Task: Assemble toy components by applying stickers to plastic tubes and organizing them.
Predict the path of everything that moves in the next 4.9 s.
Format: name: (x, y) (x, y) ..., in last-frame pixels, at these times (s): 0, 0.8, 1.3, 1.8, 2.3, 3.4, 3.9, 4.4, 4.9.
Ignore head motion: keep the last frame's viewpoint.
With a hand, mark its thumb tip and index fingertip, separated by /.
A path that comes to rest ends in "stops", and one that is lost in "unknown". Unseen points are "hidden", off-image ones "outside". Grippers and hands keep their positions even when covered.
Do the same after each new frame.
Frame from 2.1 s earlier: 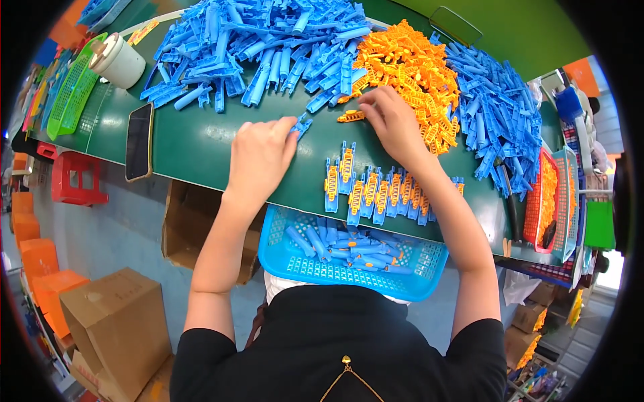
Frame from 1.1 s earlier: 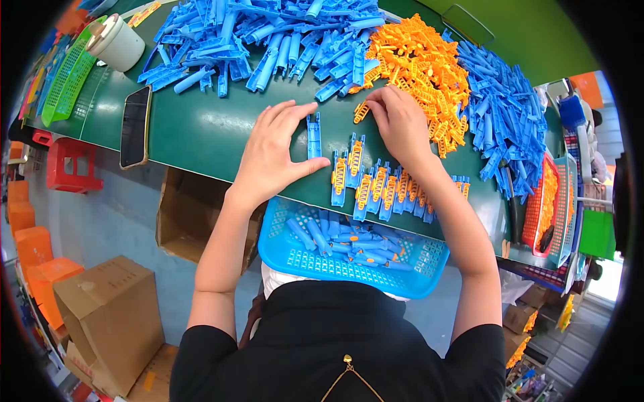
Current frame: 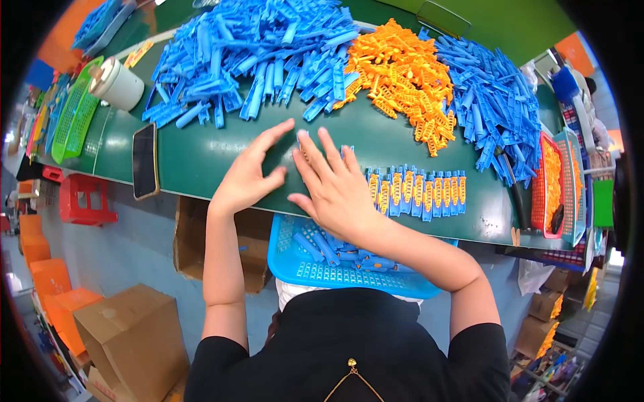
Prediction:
blue plastic half-tube: (301, 153) (386, 132) stops
orange ribbed insert: (332, 148) (386, 131) stops
blue plastic half-tube: hidden (354, 138) (345, 172) (348, 174) (347, 179) (362, 199) stops
orange ribbed insert: hidden hidden (364, 172) (362, 173) (347, 174) (363, 196) stops
blue plastic half-tube: hidden hidden hidden hidden hidden hidden (321, 140) (332, 160) (334, 157)
orange ribbed insert: hidden hidden hidden hidden hidden hidden (340, 153) (352, 141) (361, 149)
blue half-tube with orange insert: (348, 154) (411, 159) stops
left hand: (287, 167)/(292, 122) (339, 166)/(340, 146) (346, 198)/(340, 146) (347, 203)/(346, 148) (346, 200)/(344, 146) (293, 113)/(305, 96) (307, 166)/(304, 155) (333, 183)/(316, 166) (330, 179)/(334, 148)
right hand: (297, 190)/(300, 148) (377, 110)/(381, 104) (366, 169)/(364, 159) (366, 164)/(365, 160) (349, 162)/(352, 157) (377, 96)/(377, 91) (347, 143)/(347, 135) (350, 142)/(351, 134) (363, 140)/(366, 134)

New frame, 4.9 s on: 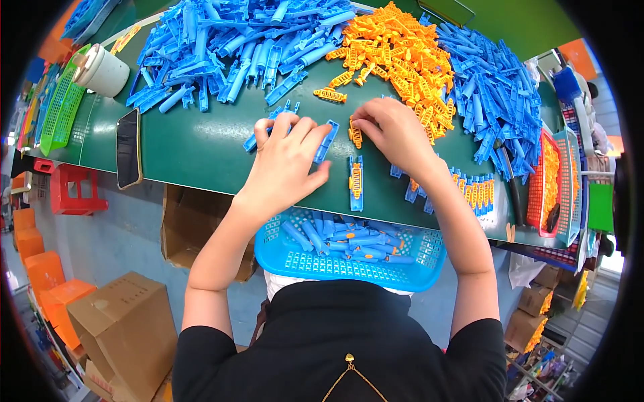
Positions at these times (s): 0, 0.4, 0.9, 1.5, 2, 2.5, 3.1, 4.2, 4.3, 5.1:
blue plastic half-tube: (326, 142) (306, 154) (324, 154) (323, 153) (322, 153) (322, 153) (321, 152) (322, 153) (321, 153) (342, 181)
orange ribbed insert: (355, 134) (353, 133) (323, 148) (324, 149) (324, 143) (322, 151) (319, 153) (312, 150) (312, 151) (337, 173)
blue plastic half-tube: (287, 113) (287, 113) (287, 113) (287, 113) (287, 113) (287, 113) (287, 113) (287, 113) (287, 113) (304, 138)
left hand: (322, 165)/(327, 132) (296, 169)/(304, 131) (327, 180)/(330, 110) (327, 181)/(330, 110) (325, 180)/(327, 108) (327, 181)/(330, 107) (328, 182)/(331, 107) (329, 179)/(334, 107) (329, 178)/(332, 109) (311, 171)/(310, 121)
right hand: (359, 125)/(361, 119) (355, 125)/(357, 120) (329, 138)/(331, 130) (330, 138)/(331, 130) (331, 131)/(333, 125) (332, 141)/(333, 135) (331, 143)/(333, 137) (333, 160)/(330, 141) (333, 158)/(330, 140) (353, 108)/(343, 100)

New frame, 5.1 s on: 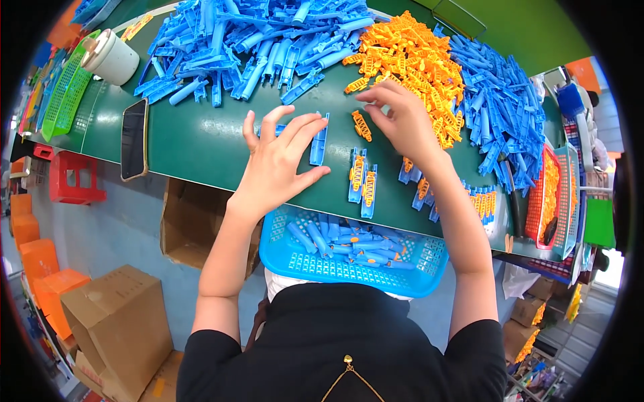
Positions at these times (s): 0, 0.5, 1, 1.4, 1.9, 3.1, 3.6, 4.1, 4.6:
blue plastic half-tube: (319, 141) (323, 140) (326, 145) (327, 144) (338, 161) stops
orange ribbed insert: (361, 126) (353, 126) (325, 138) (327, 140) (337, 158) stops
blue plastic half-tube: (280, 130) (280, 130) (280, 130) (280, 130) (293, 129) (320, 138) stops
orange ribbed insert: (357, 85) (357, 85) (357, 85) (357, 85) (357, 85) (348, 85) (366, 96) (339, 116) (320, 130)
left hand: (321, 174)/(325, 123) (328, 171)/(328, 107) (332, 169)/(327, 102) (331, 170)/(327, 102) (303, 157)/(306, 139) (314, 171)/(320, 109) (319, 165)/(319, 105) (321, 159)/(319, 97) (323, 157)/(317, 94)
right hand: (367, 113)/(359, 105) (356, 120)/(359, 115) (326, 129)/(328, 121) (332, 149)/(330, 130) (340, 158)/(340, 146) (348, 93)/(349, 86) (364, 91)/(367, 86) (343, 100)/(346, 96) (322, 117)/(324, 111)

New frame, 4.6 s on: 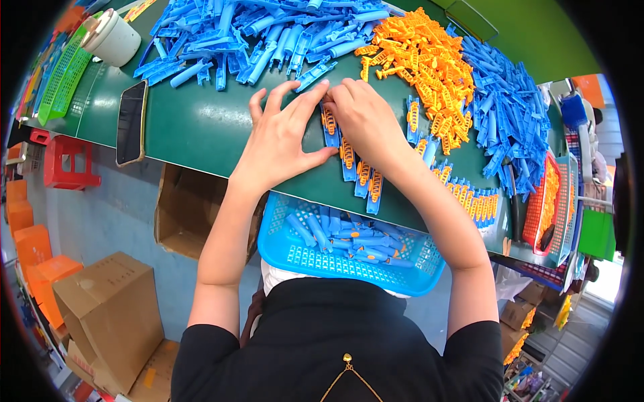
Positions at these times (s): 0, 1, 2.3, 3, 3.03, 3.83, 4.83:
blue plastic half-tube: (330, 126) (328, 126) (341, 184) stops
orange ribbed insert: (328, 121) (327, 122) (340, 179) stops
blue plastic half-tube: (315, 75) (315, 75) (325, 94) (318, 110) (316, 111) (320, 113) (318, 133)
orange ribbed insert: (365, 68) (365, 68) (369, 82) (340, 99) (330, 105) (319, 108) (325, 128)
left hand: (328, 149)/(327, 83) (327, 150)/(322, 77) (320, 120)/(323, 95) (323, 140)/(315, 67) (321, 140)/(314, 67) (323, 141)/(314, 67) (318, 147)/(323, 95)
right hand: (329, 107)/(332, 101) (331, 107)/(334, 105) (367, 77)/(368, 69) (351, 80)/(352, 76) (339, 87)/(341, 83) (326, 124)/(316, 97) (420, 106)/(420, 101)

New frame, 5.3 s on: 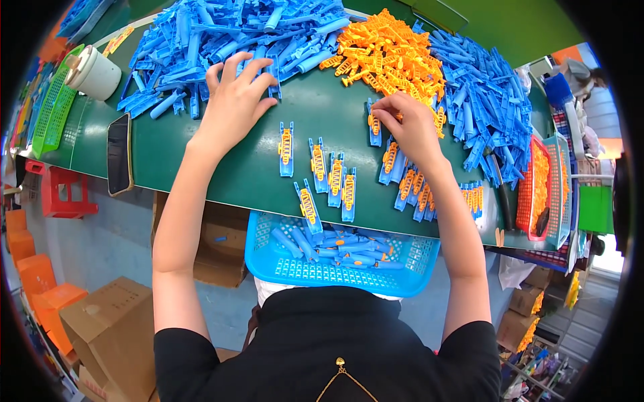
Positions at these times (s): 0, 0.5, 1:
blue plastic half-tube: (374, 124) (378, 146) (378, 146)
orange ribbed insert: (374, 122) (379, 142) (379, 142)
blue plastic half-tube: (274, 79) (324, 111) (323, 114)
orange ribbed insert: hidden (359, 78) (355, 103)
left hand: (268, 101)/(270, 85) (319, 137)/(317, 116) (318, 122)/(321, 95)
right hand: (377, 114)/(378, 109) (363, 85)/(362, 77) (354, 99)/(356, 92)

